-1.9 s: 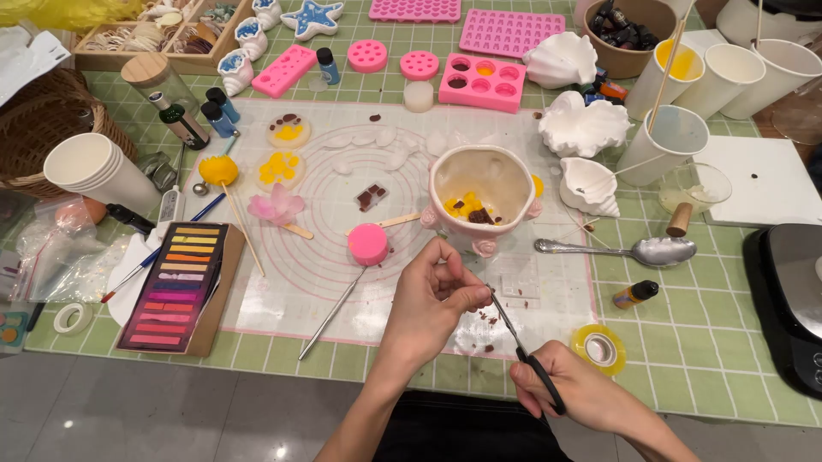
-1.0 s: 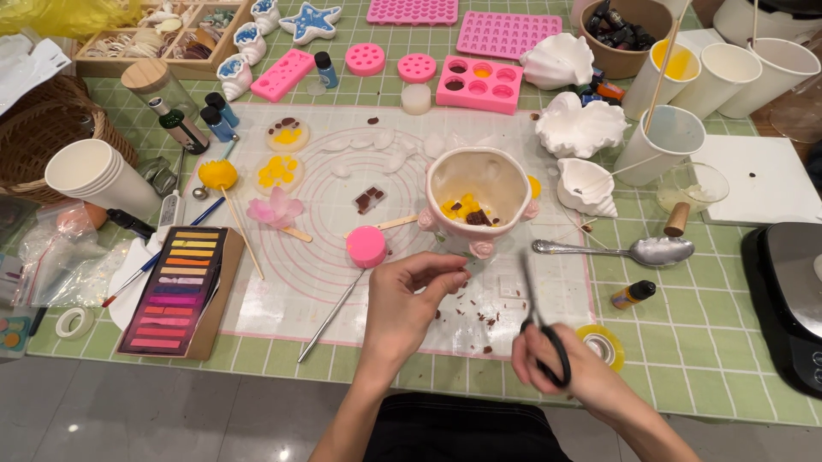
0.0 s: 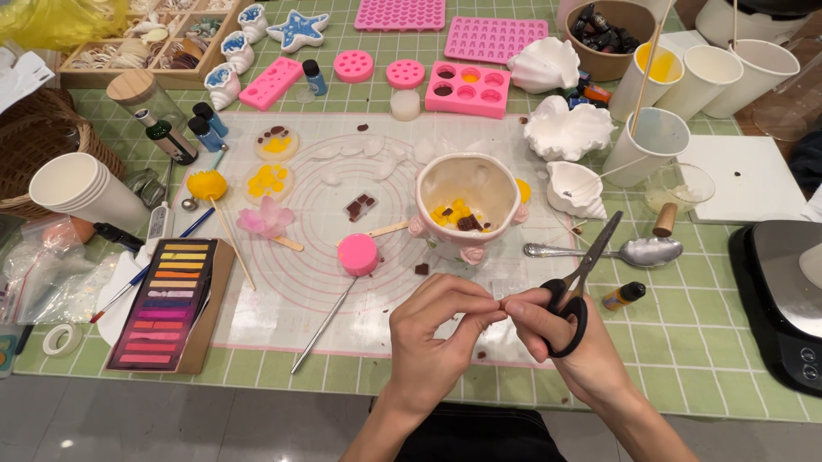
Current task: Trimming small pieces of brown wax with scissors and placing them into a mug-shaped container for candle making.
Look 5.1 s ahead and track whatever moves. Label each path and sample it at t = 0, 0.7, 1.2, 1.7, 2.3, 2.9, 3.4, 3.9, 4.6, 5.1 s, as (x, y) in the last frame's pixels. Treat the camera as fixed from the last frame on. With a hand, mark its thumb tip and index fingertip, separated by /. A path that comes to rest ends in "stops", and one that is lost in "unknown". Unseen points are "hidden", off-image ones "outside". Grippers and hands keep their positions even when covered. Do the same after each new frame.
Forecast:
black-handled scissors: (575, 284) (580, 182) (574, 187) (561, 170) (559, 164) (562, 162) (570, 192) (562, 179) (553, 204) (540, 292)
pink ceramic mug with roses: (467, 203) (477, 191) (461, 163) (457, 160) (465, 154) (460, 150) (463, 168) (469, 163) (441, 180) (441, 180)
tiny brown wax piece: (502, 305) hidden hidden hidden hidden hidden hidden hidden hidden (442, 315)
small white wax daisy: hidden hidden hidden hidden (492, 181) (470, 162) hidden hidden hidden hidden
left hand: (496, 311)/(492, 304) (453, 193)/(449, 186) (423, 168)/(435, 154) (464, 211)/(468, 212) (479, 178)/(489, 176) (451, 157)/(464, 163) (476, 219)/(476, 210) (469, 182)/(481, 168) (461, 342)/(460, 336) (435, 315)/(437, 313)
right hand: (515, 306)/(504, 316) (532, 189)/(531, 189) (511, 191)/(513, 189) (507, 174)/(505, 174) (508, 170)/(507, 168) (510, 168)/(511, 169) (513, 192)/(516, 194) (513, 180)/(514, 183) (556, 221)/(554, 203) (508, 319)/(500, 312)

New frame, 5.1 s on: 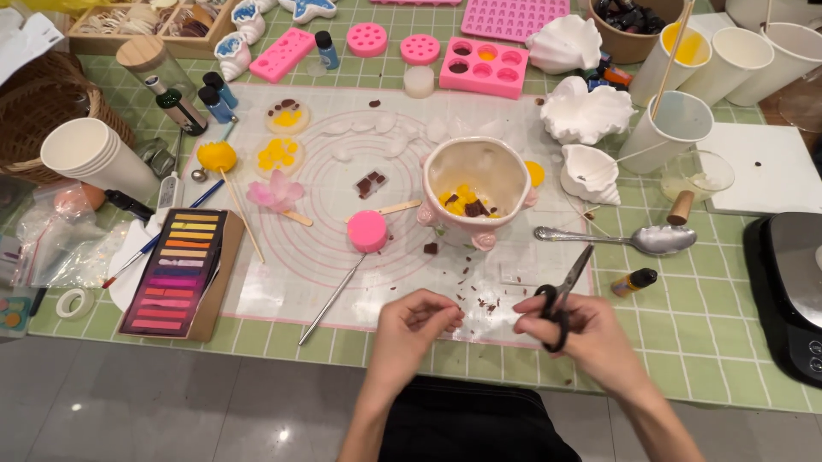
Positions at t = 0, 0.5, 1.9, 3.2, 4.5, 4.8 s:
black-handled scissors: (561, 295) (560, 293) (571, 278) (517, 339) (514, 351) (516, 350)
tiny brown wax piece: (460, 312) (509, 310) (508, 301) (503, 290) stops
left hand: (453, 312)/(455, 310) (505, 307)/(503, 293) (499, 303)/(502, 303) (494, 294)/(496, 296) (488, 298)/(492, 288) (491, 299)/(496, 287)
right hand: (527, 321)/(518, 312) (521, 319)/(516, 317) (519, 305)/(514, 307) (507, 372)/(517, 386) (506, 386)/(521, 392) (512, 382)/(522, 395)

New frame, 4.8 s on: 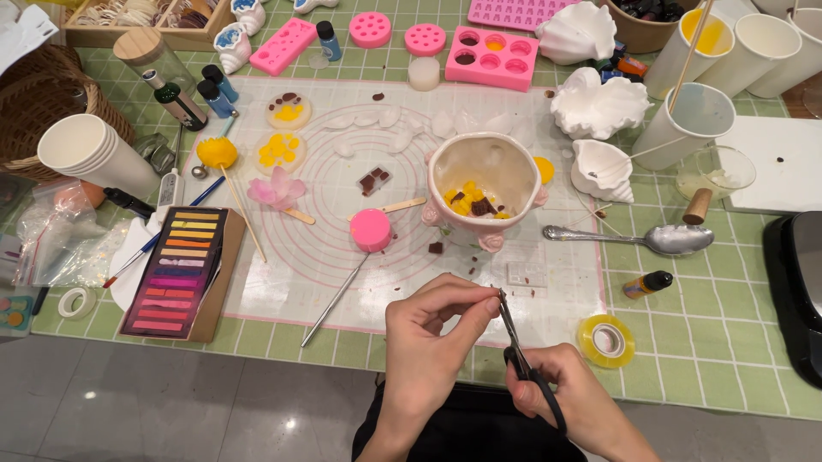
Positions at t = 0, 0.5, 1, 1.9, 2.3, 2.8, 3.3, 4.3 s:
black-handled scissors: (519, 355) (520, 355) (521, 353) (564, 311) (590, 298) (600, 306) (596, 309) (518, 350)
tiny brown wax piece: (498, 296) (495, 300) (494, 295) (503, 331) (522, 313) (524, 315) (523, 317) (505, 296)
left hand: (492, 306)/(497, 293) (490, 303)/(455, 272) (490, 299)/(453, 270) (501, 333)/(492, 296) (514, 313)/(513, 294) (516, 325)/(520, 314) (515, 326)/(519, 315) (494, 301)/(498, 303)
right hand: (515, 390)/(526, 401) (532, 390)/(532, 407) (521, 381)/(537, 402) (516, 336)/(509, 336) (534, 317)/(525, 322) (535, 320)/(529, 319) (529, 325)/(526, 325) (494, 372)/(514, 395)

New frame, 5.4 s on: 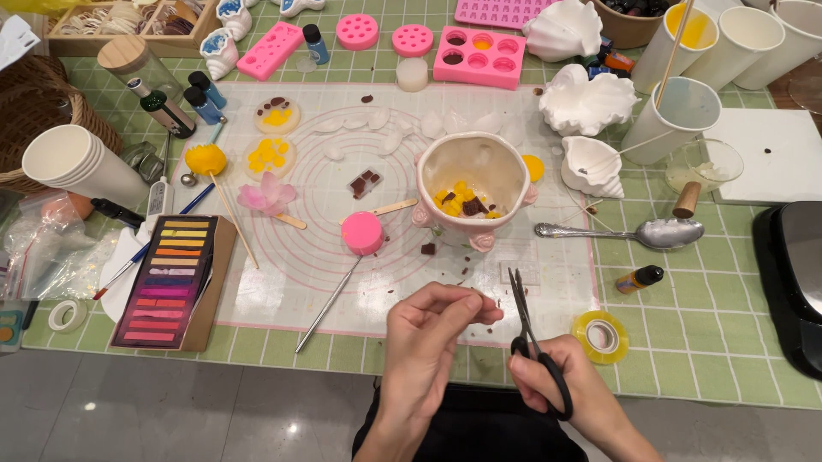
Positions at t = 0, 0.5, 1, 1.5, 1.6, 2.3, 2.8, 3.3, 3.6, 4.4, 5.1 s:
black-handled scissors: (532, 341) (519, 358) (521, 363) (521, 363) (521, 363) (517, 352) (516, 354) (537, 344) (534, 359) (524, 371) (536, 351)
tiny brown wax piece: (487, 298) (490, 302) (488, 304) (488, 301) (488, 301) (494, 296) (494, 300) (482, 309) (487, 317) (485, 320) (463, 297)
left hand: (469, 303)/(474, 297) (481, 309)/(486, 301) (479, 309)/(481, 305) (479, 308)/(481, 301) (479, 308)/(481, 302) (487, 305)/(486, 292) (487, 309)/(486, 295) (469, 312)/(472, 305) (476, 324)/(485, 311) (480, 327)/(448, 287) (459, 302)/(448, 278)
right hand: (513, 361)/(534, 398) (504, 389)/(524, 404) (506, 389)/(540, 411) (503, 383)/(540, 413) (503, 384)/(540, 413) (499, 373)/(530, 407) (496, 376)/(525, 407) (522, 363)/(546, 405) (516, 383)/(545, 413) (515, 410)/(549, 421) (517, 380)/(547, 409)

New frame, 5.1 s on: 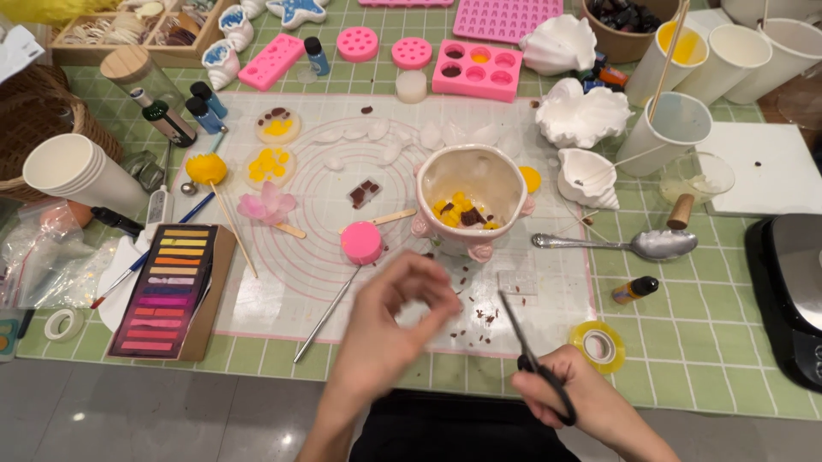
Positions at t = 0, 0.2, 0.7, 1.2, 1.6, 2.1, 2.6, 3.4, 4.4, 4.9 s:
black-handled scissors: (530, 358) (523, 344) (542, 328) (526, 335) (554, 318) (562, 319) (553, 319) (527, 297) (508, 366) (510, 366)
tiny brown wax piece: (457, 303) (452, 205) hidden hidden hidden hidden hidden hidden hidden hidden
brown wax chunk: (425, 259) (425, 259) (425, 259) (424, 267) (457, 300) (493, 334) (490, 337) (492, 327) stops
brown wax fragment: hidden hidden hidden hidden hidden hidden hidden (451, 308) (482, 318) (483, 318)
left hand: (454, 308)/(443, 284) (443, 208)/(447, 198) (401, 231)/(398, 223) (421, 278)/(426, 261) (447, 296)/(455, 300) (485, 325)/(490, 333) (484, 335)/(484, 340) (443, 311)/(452, 301) (471, 320)/(475, 315) (473, 322)/(477, 317)
right hand: (511, 386)/(541, 415) (521, 358)/(536, 406) (535, 335)/(541, 388) (517, 349)/(522, 393) (505, 341)/(495, 334) (511, 338)/(504, 339) (508, 337)/(497, 344) (516, 327)/(512, 318) (512, 393)/(520, 412) (504, 393)/(525, 410)

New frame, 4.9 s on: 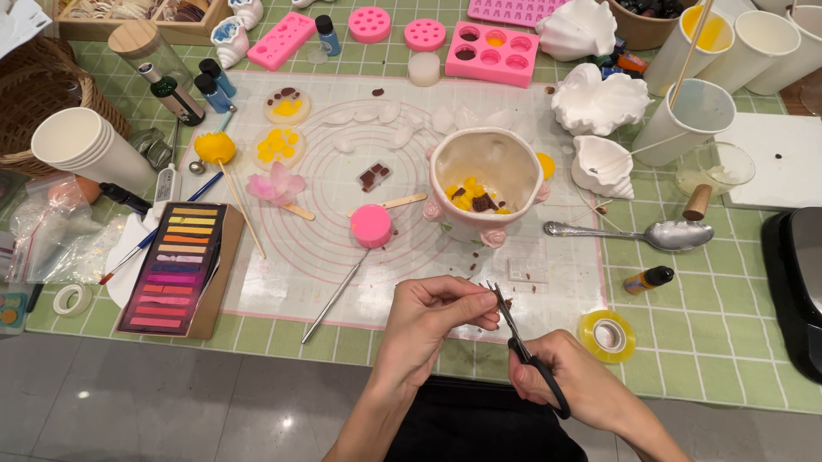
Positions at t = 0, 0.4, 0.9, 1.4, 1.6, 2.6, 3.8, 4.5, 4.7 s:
black-handled scissors: (520, 346) (521, 345) (529, 338) (517, 347) (516, 344) (550, 321) (544, 342) (531, 358) (532, 359)
brown wax fragment: (496, 296) (493, 295) (483, 290) (489, 298) (491, 297) (488, 302) (502, 313) (495, 318) (496, 318)
left hand: (485, 301)/(489, 296) (485, 300)/(489, 297) (472, 296)/(478, 283) (479, 303)/(462, 279) (482, 301)/(460, 282) (475, 310)/(484, 299) (496, 320)/(498, 312) (485, 325)/(485, 321) (484, 326)/(485, 324)
right hand: (514, 372)/(533, 390) (508, 369)/(535, 394) (528, 356)/(539, 396) (517, 378)/(524, 396) (511, 373)/(522, 392) (512, 349)/(507, 372) (524, 361)/(531, 368) (524, 398)/(550, 399) (528, 402)/(554, 399)

